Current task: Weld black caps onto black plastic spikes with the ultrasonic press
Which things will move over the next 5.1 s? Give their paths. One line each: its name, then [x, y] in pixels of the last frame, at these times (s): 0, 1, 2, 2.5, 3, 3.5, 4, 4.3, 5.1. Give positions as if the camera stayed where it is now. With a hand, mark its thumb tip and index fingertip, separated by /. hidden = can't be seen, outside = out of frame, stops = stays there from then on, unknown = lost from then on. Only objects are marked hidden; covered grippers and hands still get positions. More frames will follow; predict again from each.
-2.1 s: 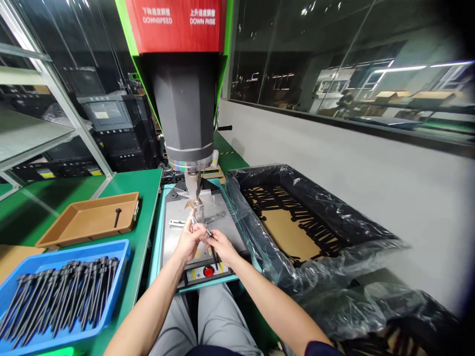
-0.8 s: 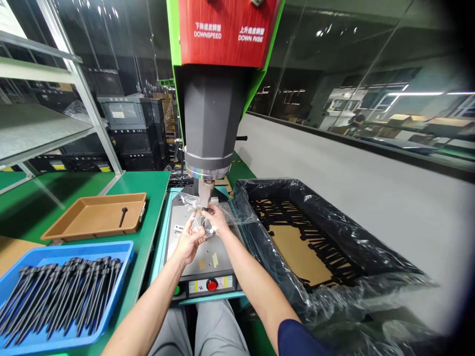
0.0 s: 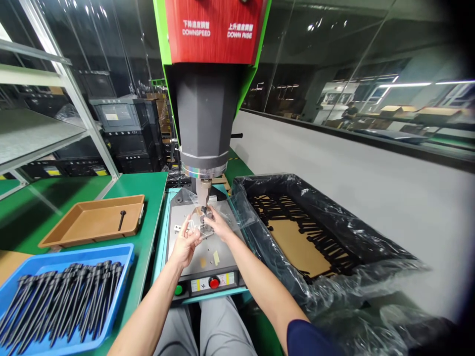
clear plastic film: [200, 210] [203, 217] [208, 218] [213, 217] stops
left hand: [200, 233]/[190, 215] [198, 229]/[189, 214] [201, 231]/[193, 218] [201, 231]/[193, 219] [200, 232]/[192, 220] [198, 232]/[193, 222] [185, 247]/[180, 238] [175, 279]/[162, 268] [175, 287]/[165, 271]
right hand: [205, 219]/[208, 204] [212, 221]/[208, 210] [238, 208]/[233, 206] [246, 208]/[245, 206] [247, 206]/[244, 204] [248, 207]/[241, 211] [254, 237]/[253, 236] [250, 271]/[256, 257] [247, 275]/[257, 258]

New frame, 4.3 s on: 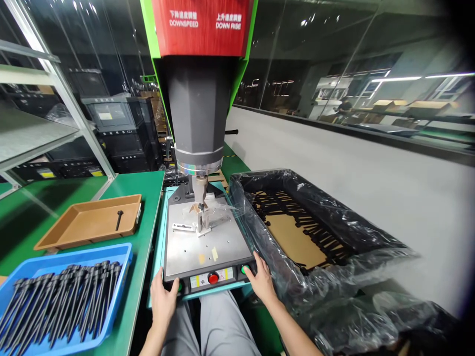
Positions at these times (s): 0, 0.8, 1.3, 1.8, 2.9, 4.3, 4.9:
black plastic spike with cap: [202, 215] [202, 215] [202, 215] [202, 215] [200, 212] [195, 265] [143, 299]
clear plastic film: [210, 213] [210, 213] [210, 213] [208, 215] [198, 208] [196, 224] [196, 224]
left hand: [174, 276]/[161, 266] [173, 284]/[163, 269] [174, 283]/[163, 269] [191, 220]/[193, 223] [199, 219]/[186, 203] [192, 259]/[189, 252] [171, 274]/[172, 271]
right hand: [247, 265]/[253, 252] [245, 269]/[255, 252] [245, 269]/[255, 252] [246, 268]/[253, 253] [200, 210]/[200, 203] [198, 260]/[198, 241] [172, 297]/[171, 298]

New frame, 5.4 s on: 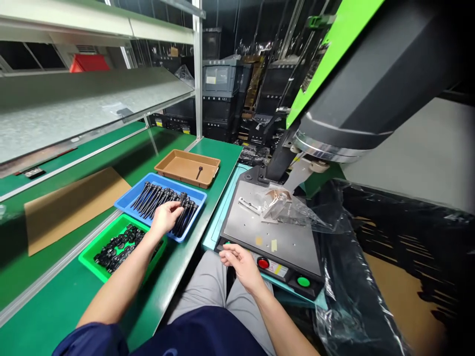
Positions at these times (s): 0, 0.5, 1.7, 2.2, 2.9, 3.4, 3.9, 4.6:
black plastic spike: hidden hidden hidden hidden outside [241, 273] [238, 272] [251, 275]
small black cap: hidden hidden hidden hidden [219, 273] [233, 250] [234, 252] [250, 253]
right hand: [225, 250]/[222, 248] [232, 258]/[228, 255] unknown

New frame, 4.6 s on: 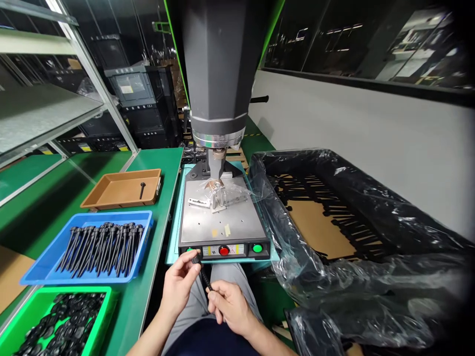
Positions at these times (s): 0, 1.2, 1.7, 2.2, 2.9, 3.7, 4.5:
black plastic spike: [205, 278] [233, 238] [222, 216] [219, 198] [216, 192] stops
small black cap: [197, 258] [228, 219] [220, 200] [218, 185] stops
clear plastic film: [220, 193] [218, 194] [215, 190] [212, 189] [210, 189] [217, 190] [219, 191]
left hand: [199, 265]/[197, 252] [212, 203]/[207, 199] [209, 195]/[207, 186] [210, 192]/[199, 179] [209, 192]/[200, 180] [209, 195]/[198, 182] [206, 194]/[202, 191]
right hand: [208, 291]/[209, 300] [228, 214]/[228, 217] [218, 202]/[218, 198] [218, 189]/[217, 183] [216, 183]/[215, 180] [236, 190]/[229, 190] [244, 191]/[237, 196]

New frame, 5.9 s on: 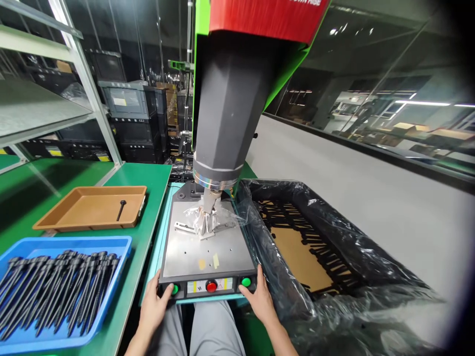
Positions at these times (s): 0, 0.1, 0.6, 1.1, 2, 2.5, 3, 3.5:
black plastic spike: [206, 220] [206, 220] [206, 220] [206, 220] [210, 213] [216, 220] [215, 269] [198, 276]
small black cap: hidden hidden hidden hidden [209, 209] [214, 226] [221, 249] [201, 260]
left hand: [170, 284]/[161, 270] [166, 281]/[158, 271] [190, 244]/[190, 235] [201, 221]/[197, 216] [205, 221]/[197, 204] [201, 224]/[196, 205] [188, 241]/[187, 221] [201, 287]/[201, 281]
right hand: [245, 283]/[260, 265] [244, 283]/[260, 265] [245, 284]/[260, 265] [252, 274]/[256, 265] [208, 213]/[208, 206] [214, 217]/[213, 212] [220, 254]/[221, 244] [200, 272]/[204, 256]

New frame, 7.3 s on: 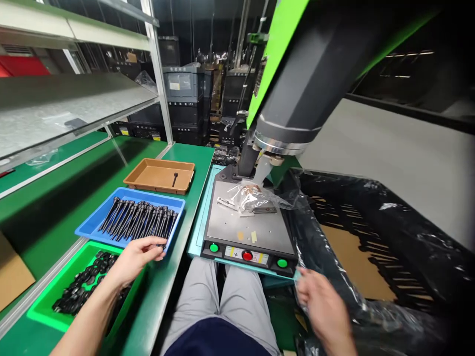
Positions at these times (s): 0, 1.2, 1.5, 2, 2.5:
black plastic spike: hidden [235, 249] [239, 249] [245, 247] [263, 268]
small black cap: [163, 246] [229, 234] [235, 233] [241, 233] [256, 242]
left hand: [165, 248]/[167, 242] [229, 231]/[227, 227] [233, 231]/[232, 228] [241, 235]/[240, 230] [259, 247]/[258, 239]

